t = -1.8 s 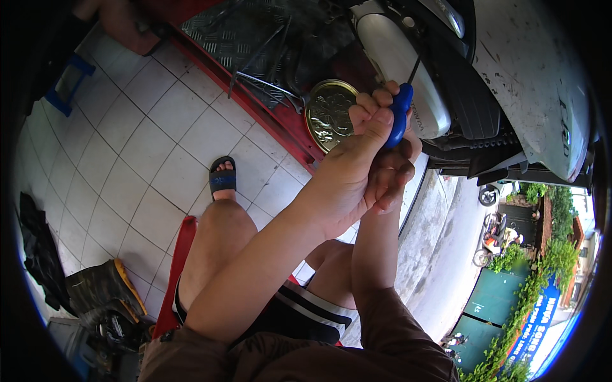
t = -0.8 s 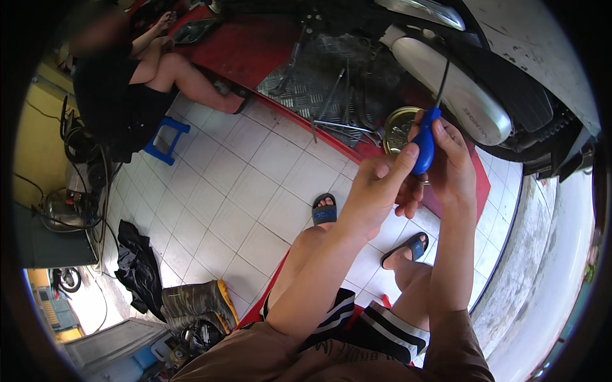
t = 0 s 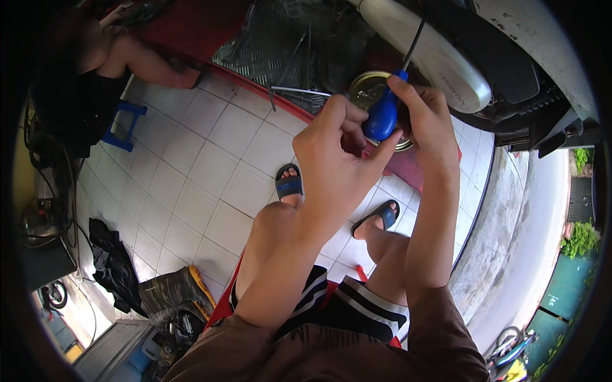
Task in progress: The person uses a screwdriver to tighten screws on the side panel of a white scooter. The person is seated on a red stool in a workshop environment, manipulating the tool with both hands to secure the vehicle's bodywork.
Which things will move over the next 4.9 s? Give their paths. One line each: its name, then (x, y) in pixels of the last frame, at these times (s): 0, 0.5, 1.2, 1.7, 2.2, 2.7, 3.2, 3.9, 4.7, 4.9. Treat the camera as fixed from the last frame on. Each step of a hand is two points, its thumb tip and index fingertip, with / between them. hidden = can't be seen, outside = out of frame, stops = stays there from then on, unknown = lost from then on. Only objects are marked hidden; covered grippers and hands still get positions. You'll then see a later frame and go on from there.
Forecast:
blue-handled screwdriver: (397, 84) (405, 77) (415, 76) (421, 86) (433, 78) (420, 77) (423, 74) (432, 89) (416, 80) (410, 74)
left hand: (394, 136)/(361, 125) (410, 133)/(386, 141) (394, 118)/(419, 138) (422, 150)/(406, 151) (382, 111)/(432, 168) (379, 117)/(444, 147) (387, 116)/(438, 142) (435, 138)/(430, 168) (413, 142)/(397, 139) (403, 135)/(384, 108)
right hand: (388, 73)/(387, 105) (396, 73)/(388, 98) (433, 85)/(403, 96) (418, 74)/(412, 98) (456, 81)/(423, 93) (443, 80)/(408, 83) (442, 76)/(409, 78) (443, 75)/(426, 96) (423, 70)/(409, 88) (420, 71)/(408, 92)

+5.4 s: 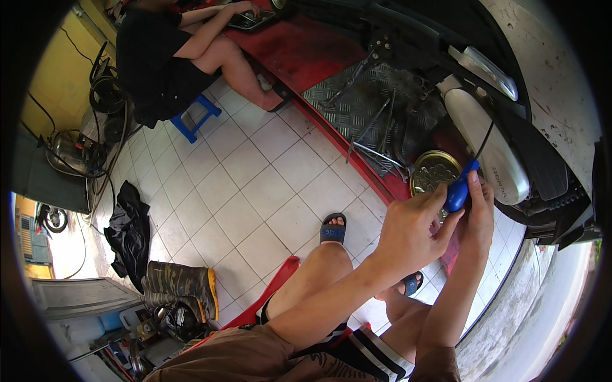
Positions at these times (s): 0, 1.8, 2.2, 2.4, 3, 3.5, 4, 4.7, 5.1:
blue-handled screwdriver: (471, 167) (468, 167) (466, 165) (460, 162) (474, 163) (459, 164) (456, 166) (457, 162) (453, 164)
left hand: (454, 213)/(447, 185) (455, 200)/(449, 211) (449, 206)/(440, 196) (433, 201)/(429, 186) (440, 176)/(460, 215) (444, 190)/(443, 208) (441, 202)/(425, 201) (421, 172)/(436, 209) (430, 197)/(426, 195)
right hand: (474, 167)/(462, 177) (468, 166)/(455, 183) (466, 160)/(452, 179) (460, 161)/(450, 184) (479, 166)/(457, 164) (464, 165)/(452, 166) (454, 163)/(445, 166) (455, 168)/(442, 178) (447, 169)/(432, 180)

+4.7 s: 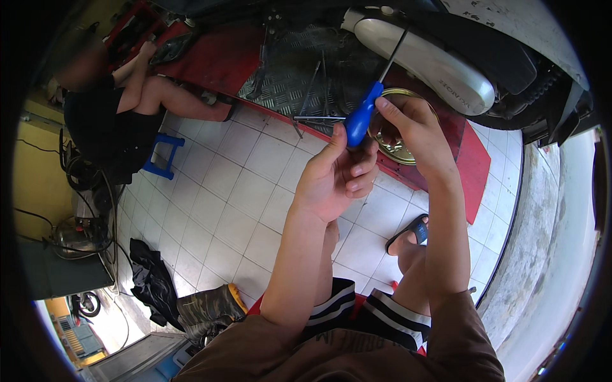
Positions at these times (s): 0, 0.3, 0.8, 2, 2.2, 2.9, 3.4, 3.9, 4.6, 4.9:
blue-handled screwdriver: (375, 92) (374, 97) (388, 87) (393, 95) (403, 106) (409, 127) (436, 182) (431, 178) (431, 185) (427, 187)
left hand: (332, 120)/(370, 151) (363, 141)/(360, 140) (340, 117)/(389, 148) (365, 123)/(399, 148) (404, 153)/(394, 146) (404, 202)/(390, 192) (411, 227)/(401, 217) (401, 239)/(392, 231) (399, 244)/(390, 234) (397, 237)/(388, 227)
right hand: (377, 100)/(372, 115) (365, 104)/(362, 122) (382, 89)/(377, 112) (402, 84)/(387, 102) (399, 87)/(387, 104) (400, 132)/(403, 133) (431, 186)/(437, 186) (426, 186)/(432, 179) (426, 193)/(439, 190) (428, 199)/(430, 191)

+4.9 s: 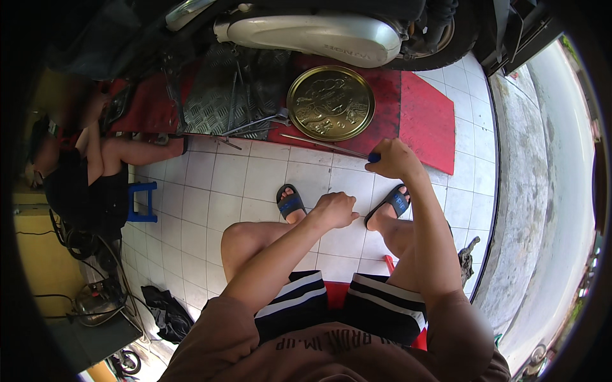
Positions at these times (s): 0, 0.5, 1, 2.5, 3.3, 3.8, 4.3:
blue-handled screwdriver: (369, 157) (364, 186) (360, 183) hidden hidden hidden hidden
left hand: (356, 216)/(345, 208) (358, 218)/(348, 206) (362, 212)/(354, 205) outside outside unknown
right hand: (373, 169)/(376, 159) (377, 196)/(372, 185) (371, 193)/(375, 191) unknown

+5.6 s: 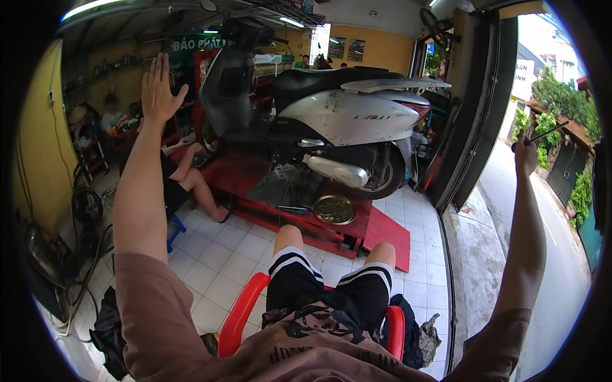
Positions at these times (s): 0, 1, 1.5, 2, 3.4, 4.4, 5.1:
blue-handled screwdriver: (528, 142) (368, 135) (362, 129) (371, 177) (380, 213) (350, 257) (353, 217)
left hand: (181, 81)/(165, 53) (355, 139)/(358, 131) (354, 113)/(366, 122) (365, 132)/(364, 137) (339, 203)/(331, 210) (309, 212)/(313, 214) (349, 209)/(349, 206)
right hand: (521, 130)/(523, 144) (351, 137)/(350, 122) (365, 116)/(350, 127) (361, 141)/(354, 147) (390, 220)/(381, 207) (357, 257)/(352, 268) (350, 216)/(348, 214)

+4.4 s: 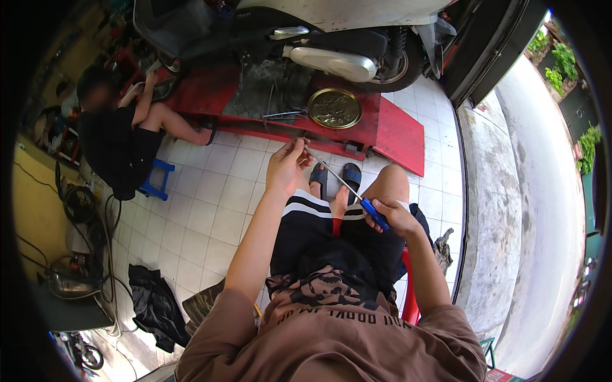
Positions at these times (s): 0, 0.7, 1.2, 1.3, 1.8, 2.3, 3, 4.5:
blue-handled screwdriver: (362, 201) (362, 127) (376, 106) (377, 107) (379, 108) (379, 109) (379, 106) (379, 92)
left hand: (300, 140)/(306, 141) (355, 116)/(355, 112) (370, 127)/(368, 123) (373, 128)/(370, 127) (378, 133)/(373, 128) (380, 134)/(374, 130) (380, 135)/(371, 120) (376, 105)/(369, 113)
right hand: (372, 198)/(365, 211) (358, 126)/(355, 122) (373, 103)/(373, 95) (373, 105)/(374, 96) (376, 108)/(380, 98) (376, 108)/(380, 97) (376, 107)/(380, 99) (381, 97)/(370, 95)

